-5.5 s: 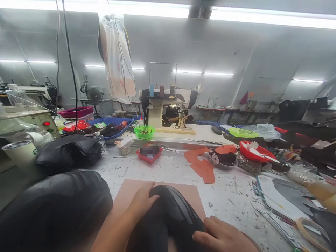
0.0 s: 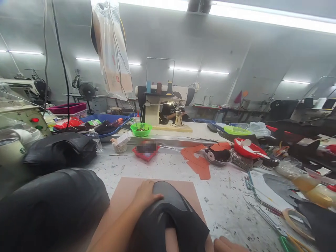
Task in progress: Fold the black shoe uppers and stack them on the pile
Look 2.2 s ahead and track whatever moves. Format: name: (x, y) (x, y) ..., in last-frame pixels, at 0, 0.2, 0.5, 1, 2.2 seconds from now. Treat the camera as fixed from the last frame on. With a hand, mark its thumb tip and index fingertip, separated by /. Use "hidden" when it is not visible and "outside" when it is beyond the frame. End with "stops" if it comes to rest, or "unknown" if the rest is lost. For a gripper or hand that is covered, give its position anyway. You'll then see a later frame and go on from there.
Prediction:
black shoe upper: (169, 209) (172, 205) (178, 220) (174, 226) (180, 232)
left hand: (163, 194)/(159, 184) (162, 193)/(165, 188) (181, 215)/(186, 218) (180, 205)/(184, 216) (178, 220)/(185, 224)

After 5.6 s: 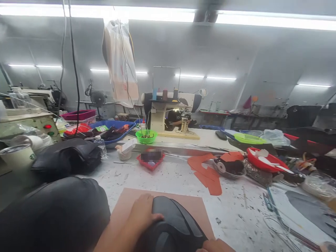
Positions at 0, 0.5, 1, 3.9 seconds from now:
black shoe upper: (171, 224) (181, 244) outside (56, 221)
black shoe upper: hidden (170, 211) (170, 211) outside
left hand: (162, 214)/(157, 202) (184, 248)/(188, 246) (182, 224)/(184, 235) unknown

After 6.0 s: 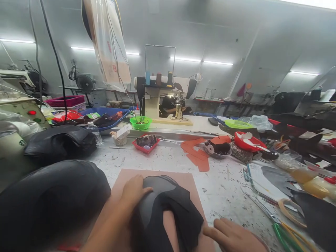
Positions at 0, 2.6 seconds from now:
black shoe upper: (165, 200) (65, 183)
left hand: (152, 188)/(147, 184) (158, 184)/(161, 180)

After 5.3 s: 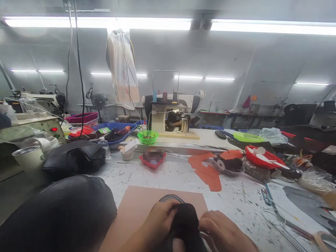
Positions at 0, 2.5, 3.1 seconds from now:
black shoe upper: (184, 223) (77, 199) hidden
black shoe upper: (170, 199) (180, 217) (183, 242)
left hand: (175, 208)/(182, 208) (171, 201)/(175, 198) (190, 222)/(194, 224)
right hand: (203, 225)/(200, 232) (212, 234)/(212, 241) (197, 230)/(188, 229)

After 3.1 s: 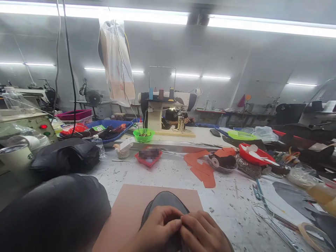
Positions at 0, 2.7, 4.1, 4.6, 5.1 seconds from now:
black shoe upper: (176, 241) (60, 204) hidden hidden hidden
black shoe upper: (167, 200) (182, 230) (123, 231) (57, 207) (57, 207)
black shoe upper: hidden (167, 228) (167, 228) (167, 228) (173, 216)
left hand: (183, 221)/(188, 222) (187, 227)/(194, 230) (115, 210)/(120, 210) (110, 174)/(107, 167) (161, 203)/(160, 198)
right hand: (190, 228)/(182, 228) (190, 212)/(187, 217) unknown

